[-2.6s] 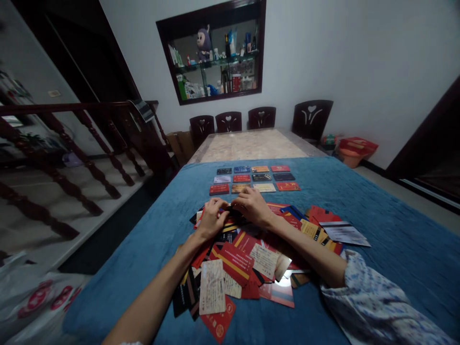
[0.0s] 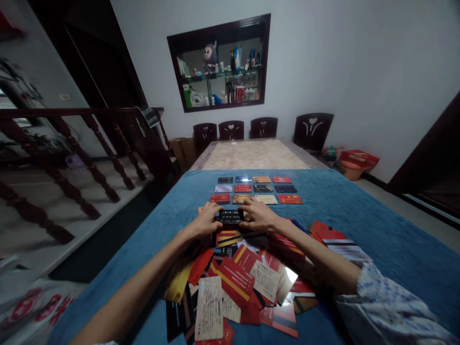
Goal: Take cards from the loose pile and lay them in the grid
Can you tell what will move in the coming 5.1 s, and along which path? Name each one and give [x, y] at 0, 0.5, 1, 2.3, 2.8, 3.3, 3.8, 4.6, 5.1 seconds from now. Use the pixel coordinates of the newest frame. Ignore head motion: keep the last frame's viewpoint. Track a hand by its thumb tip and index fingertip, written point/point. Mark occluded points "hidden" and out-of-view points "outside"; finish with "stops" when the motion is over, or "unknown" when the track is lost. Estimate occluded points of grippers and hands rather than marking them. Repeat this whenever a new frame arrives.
black card with light lettering: [231, 217] [228, 203] [226, 186] [226, 177] stops
left hand: [219, 224]/[225, 212] [217, 209]/[223, 200] [218, 194]/[221, 186] [218, 184]/[222, 183] [218, 185]/[222, 184] [218, 185]/[221, 183] [214, 184]/[218, 183] [206, 194]/[209, 191] [205, 210]/[208, 206]
right hand: [240, 226]/[238, 213] [237, 211]/[235, 201] [235, 194]/[235, 189] [232, 184]/[232, 180] [233, 183]/[231, 180] [233, 183]/[231, 180] [233, 181]/[230, 179] [227, 194]/[226, 196] [221, 211]/[221, 213]

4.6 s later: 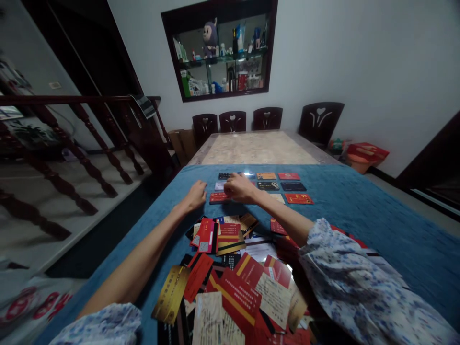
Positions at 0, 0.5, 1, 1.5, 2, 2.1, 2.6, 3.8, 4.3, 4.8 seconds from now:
red card with gold emblem: [205, 235] [205, 235] [208, 237] [214, 228] [215, 228] [215, 228] [215, 229] [213, 223] stops
left hand: [205, 192]/[208, 188] [203, 210]/[207, 206] [204, 223]/[205, 229] [211, 232]/[211, 233] [216, 242]/[218, 231] [214, 243]/[218, 233] [210, 239]/[213, 241] [199, 225]/[209, 217] [203, 225]/[209, 218] [205, 225]/[209, 217]
right hand: [228, 192]/[227, 195] [222, 212]/[221, 213] [219, 239]/[207, 233] [226, 234]/[222, 228] [228, 238]/[222, 229] [228, 238]/[223, 230] [227, 236]/[223, 231] [230, 219]/[222, 212] [229, 225]/[219, 213] [228, 227]/[220, 213]

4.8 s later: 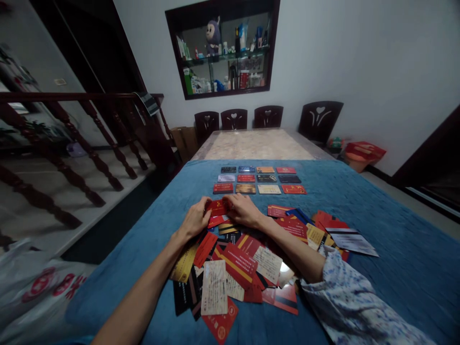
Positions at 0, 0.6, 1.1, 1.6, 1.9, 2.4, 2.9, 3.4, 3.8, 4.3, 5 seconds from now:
red card with gold emblem: [218, 207] [218, 206] [220, 206] [231, 205] [246, 202] [275, 193] [292, 188] [297, 184] stops
left hand: [210, 210]/[213, 204] [210, 215]/[214, 202] [211, 214]/[215, 201] [222, 214]/[225, 202] [235, 211]/[238, 201] [263, 203]/[264, 195] [280, 197]/[278, 191] [285, 191]/[282, 189] stops
right hand: [230, 213]/[222, 201] [230, 210]/[224, 197] [232, 211]/[225, 199] [241, 211]/[238, 203] [255, 209]/[252, 202] [282, 203]/[280, 197] [298, 196]/[296, 193] [301, 192]/[299, 188] [302, 193]/[298, 190] [303, 193]/[300, 191] [301, 191]/[298, 188]

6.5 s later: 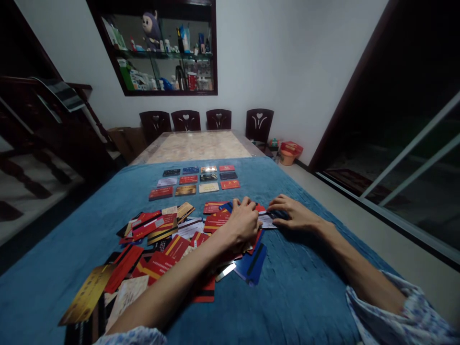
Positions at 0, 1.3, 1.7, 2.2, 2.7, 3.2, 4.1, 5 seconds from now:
pale lavender card with black stripe: [268, 219] [266, 213] [263, 210] [261, 205] [260, 200] [259, 199] [254, 203] [255, 201]
left hand: [262, 224]/[256, 221] [256, 213]/[253, 218] [250, 211]/[252, 212] [249, 207]/[251, 210] [248, 206]/[251, 209] [251, 202]/[255, 201] [239, 205]/[245, 202] [240, 206]/[247, 200]
right hand: [271, 222]/[265, 215] [273, 212]/[265, 212] [270, 210]/[265, 211] [270, 205]/[267, 206] [269, 196]/[266, 195] [265, 198]/[253, 197] [265, 200]/[260, 199] [265, 204]/[259, 195]

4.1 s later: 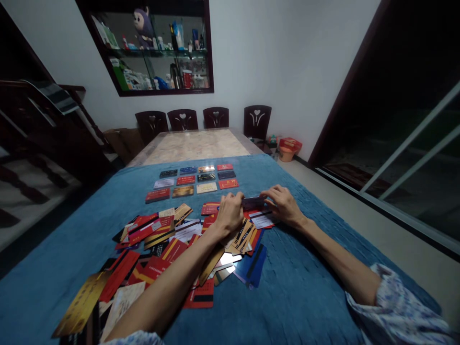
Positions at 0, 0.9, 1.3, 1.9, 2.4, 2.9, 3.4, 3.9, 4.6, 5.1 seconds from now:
pale lavender card with black stripe: [253, 202] [254, 200] [252, 199] [253, 200] [253, 200] [247, 201] [227, 201] [194, 193] [165, 181] [162, 183]
left hand: [238, 205]/[244, 201] [239, 206]/[245, 199] [240, 207]/[243, 199] [241, 207]/[245, 200] [241, 207]/[244, 200] [238, 209]/[238, 203] [220, 210]/[220, 203] [188, 201]/[191, 195] [161, 189]/[165, 184] [156, 190]/[160, 186]
right hand: [264, 199]/[259, 198] [264, 202]/[257, 194] [263, 203]/[256, 192] [261, 205]/[256, 192] [261, 207]/[256, 193] [255, 208]/[250, 195] [239, 207]/[234, 197] [208, 200]/[205, 190] [180, 188]/[181, 182] [174, 188]/[175, 183]

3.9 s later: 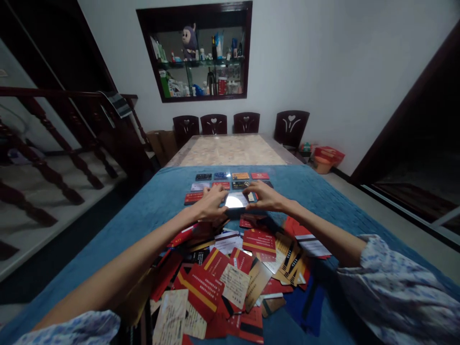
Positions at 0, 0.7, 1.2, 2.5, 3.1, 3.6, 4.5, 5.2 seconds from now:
pale lavender card with black stripe: [236, 200] [206, 184] [200, 184] stops
left hand: [226, 207]/[228, 201] [199, 191]/[202, 186] [193, 191]/[196, 187] [192, 194]/[196, 192] [189, 193]/[196, 189] [187, 194]/[194, 186] [175, 220]/[185, 214] [181, 245]/[183, 234]
right hand: [245, 209]/[242, 197] [216, 191]/[217, 186] [209, 191]/[209, 185] [209, 192]/[210, 188] [208, 191]/[209, 186] [211, 187]/[210, 186] [202, 218]/[198, 213] [199, 238]/[193, 227]

